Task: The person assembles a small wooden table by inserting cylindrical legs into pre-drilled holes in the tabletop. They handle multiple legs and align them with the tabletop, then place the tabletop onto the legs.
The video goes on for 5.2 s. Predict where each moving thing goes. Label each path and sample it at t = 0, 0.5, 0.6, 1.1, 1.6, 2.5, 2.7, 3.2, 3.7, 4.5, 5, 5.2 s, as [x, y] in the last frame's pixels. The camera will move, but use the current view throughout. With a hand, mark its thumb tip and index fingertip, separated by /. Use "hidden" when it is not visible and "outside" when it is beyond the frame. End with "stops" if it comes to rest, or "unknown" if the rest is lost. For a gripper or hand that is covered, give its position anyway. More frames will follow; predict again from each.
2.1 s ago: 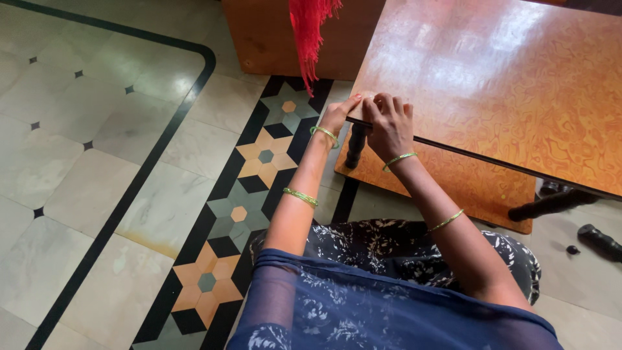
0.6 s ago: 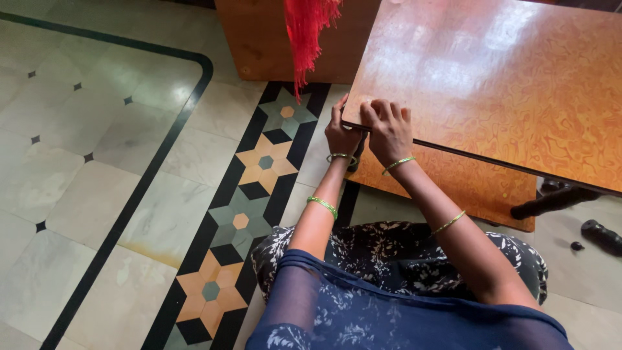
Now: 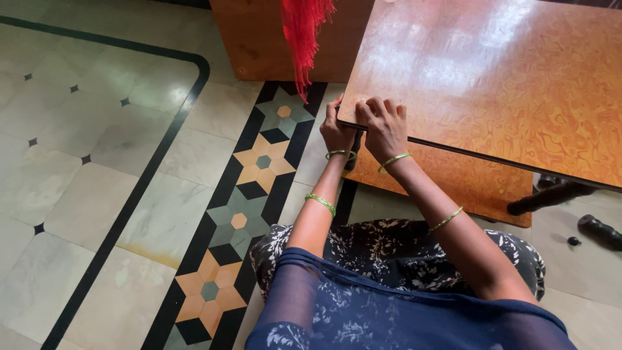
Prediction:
orange wood-grain tabletop: [498, 76] [500, 73] [499, 74] [514, 79] [533, 97] [522, 71] [520, 70] [519, 70] [517, 72] [520, 78] stops
left hand: [355, 106]/[340, 94] [354, 111]/[340, 94] [347, 115]/[340, 94] [328, 127]/[338, 102] [478, 179]/[498, 176] [617, 192]/[606, 167] [618, 186]/[608, 169] [592, 172]/[586, 162] [618, 177]/[600, 175] outside/[618, 176] [618, 184]/[597, 164] [614, 181]/[608, 173]
right hand: [370, 120]/[359, 105] [369, 121]/[358, 108] [370, 122]/[357, 107] [380, 143]/[383, 107] [620, 157]/outside outside outside outside outside outside outside outside

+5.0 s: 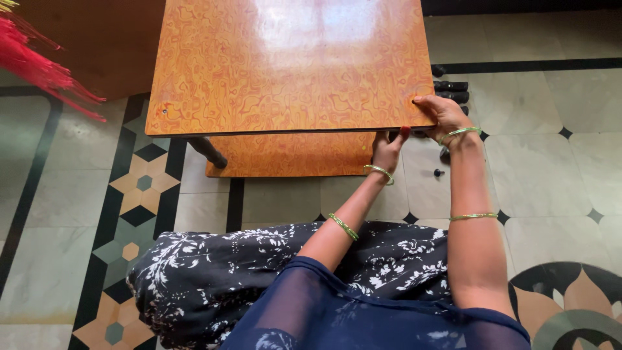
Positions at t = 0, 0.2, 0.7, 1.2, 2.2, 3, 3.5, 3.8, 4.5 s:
orange wood-grain tabletop: [293, 51] [293, 50] [292, 50] [292, 51] [297, 48] [295, 54] [291, 51] [291, 49] [295, 69]
left hand: [407, 128]/[395, 114] [406, 126]/[404, 119] [402, 128]/[402, 121] [401, 127]/[399, 121] [409, 128]/[403, 118] [419, 146]/[409, 130] [413, 145]/[403, 126] [412, 151]/[398, 130] [310, 141]/[306, 126]
right hand: [422, 98]/[418, 98] [421, 97]/[416, 97] [420, 98]/[413, 93] [421, 102]/[416, 99] [427, 99]/[419, 95] [424, 105]/[419, 103] [420, 108]/[418, 105] [425, 104]/[419, 103] [418, 120]/[421, 109]

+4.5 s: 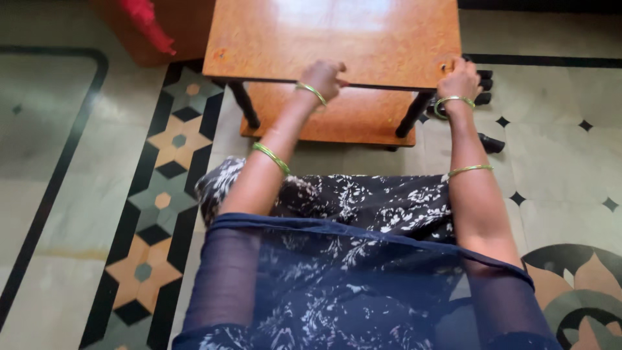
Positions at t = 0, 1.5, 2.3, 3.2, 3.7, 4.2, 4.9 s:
orange wood-grain tabletop: [335, 24] [343, 18] [352, 32] [351, 36] [351, 26] [333, 12] [330, 16]
left hand: [346, 84]/[343, 70] outside outside outside outside outside [330, 6]/outside
right hand: [448, 76]/[452, 66] outside outside outside outside outside [431, 34]/[462, 4]

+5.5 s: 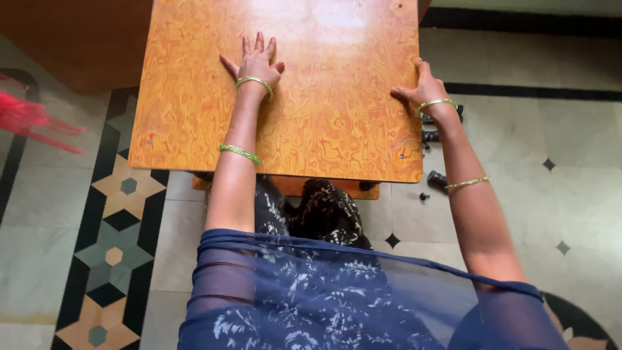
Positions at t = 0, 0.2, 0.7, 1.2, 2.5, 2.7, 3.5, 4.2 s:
orange wood-grain tabletop: [282, 80] [290, 83] [298, 70] [316, 66] [299, 75] [293, 78] [282, 85] [281, 85]
left hand: [282, 66]/[273, 38] [291, 70]/[281, 41] [302, 62]/[289, 24] [323, 53]/[310, 10] [331, 42]/outside [357, 21]/outside outside [399, 2]/outside
right hand: [392, 94]/[420, 62] [400, 97]/[430, 66] [405, 83]/[437, 51] [421, 78]/[454, 48] outside outside/[408, 3] [421, 6]/[411, 11] [417, 5]/[410, 7]

